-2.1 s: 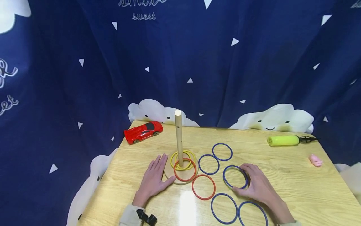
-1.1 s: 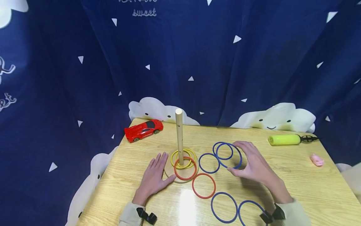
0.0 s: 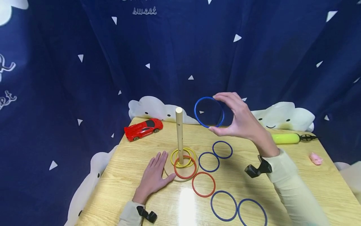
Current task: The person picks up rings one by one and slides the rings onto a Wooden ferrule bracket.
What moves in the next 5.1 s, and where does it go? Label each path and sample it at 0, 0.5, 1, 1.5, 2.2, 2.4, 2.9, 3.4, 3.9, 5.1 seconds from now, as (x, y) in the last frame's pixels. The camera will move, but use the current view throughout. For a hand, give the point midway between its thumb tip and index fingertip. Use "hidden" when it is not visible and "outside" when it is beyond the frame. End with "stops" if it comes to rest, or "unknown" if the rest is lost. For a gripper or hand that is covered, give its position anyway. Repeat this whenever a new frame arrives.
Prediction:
blue plastic ring: (209, 112) (188, 111) (185, 138) (188, 155) (188, 159) stops
blue plastic ring: (252, 213) (252, 213) (252, 213) (252, 213) (252, 213) (252, 213) (252, 213) (252, 213) (254, 212) (249, 187)
right hand: (213, 114) (194, 112) (188, 138) (191, 155) (207, 162) (217, 166) (241, 181) (249, 206) (254, 211) (250, 187)

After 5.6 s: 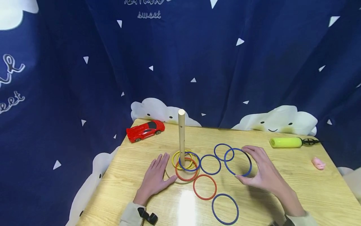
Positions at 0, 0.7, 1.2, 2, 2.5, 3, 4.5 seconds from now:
blue plastic ring: (238, 163) (216, 130) (200, 114) (184, 136) (183, 156) (182, 159) (180, 158)
right hand: (241, 163) (219, 129) (204, 115) (187, 136) (185, 155) (184, 157) (224, 151)

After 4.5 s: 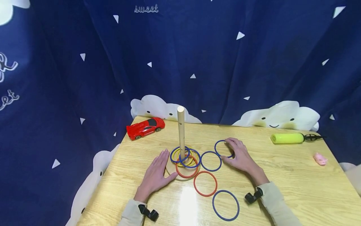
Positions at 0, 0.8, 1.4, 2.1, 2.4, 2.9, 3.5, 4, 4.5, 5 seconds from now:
blue plastic ring: (225, 149) (225, 149) (225, 149) (229, 149) (229, 145) (226, 136) (219, 114) (206, 101) (189, 109) (184, 133)
right hand: (225, 148) (227, 148) (228, 151) (232, 150) (232, 146) (229, 137) (223, 115) (211, 103) (194, 110) (188, 134)

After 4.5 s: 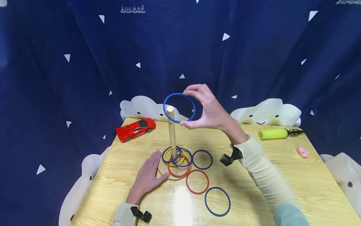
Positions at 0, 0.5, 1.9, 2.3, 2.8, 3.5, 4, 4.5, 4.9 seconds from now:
blue plastic ring: (179, 108) (175, 133) (174, 159) stops
blue plastic ring: (218, 202) (218, 202) (218, 202) (218, 202) (218, 202) (219, 200) (220, 198) (220, 189) (219, 174)
right hand: (184, 109) (180, 133) (196, 162) (208, 175) (216, 196) (220, 198) (221, 197) (222, 189) (221, 174)

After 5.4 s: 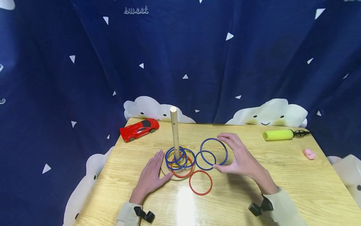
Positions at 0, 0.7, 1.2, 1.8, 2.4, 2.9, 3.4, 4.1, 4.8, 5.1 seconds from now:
blue plastic ring: (214, 152) (205, 126) (186, 111) (180, 134) (183, 153) stops
right hand: (217, 153) (208, 126) (190, 113) (183, 134) (185, 151) (193, 153) (205, 159) (214, 160) stops

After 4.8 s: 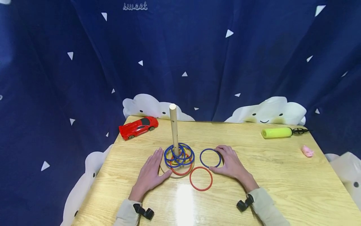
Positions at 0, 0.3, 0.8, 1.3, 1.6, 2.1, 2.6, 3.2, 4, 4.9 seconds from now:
blue plastic ring: (210, 158) (211, 158) (212, 155) (210, 131) (205, 118) (187, 108) (178, 129) (177, 155) (176, 161) (176, 161)
right hand: (213, 159) (214, 159) (215, 156) (214, 133) (209, 120) (192, 111) (183, 130) (182, 155) (193, 163) (203, 178)

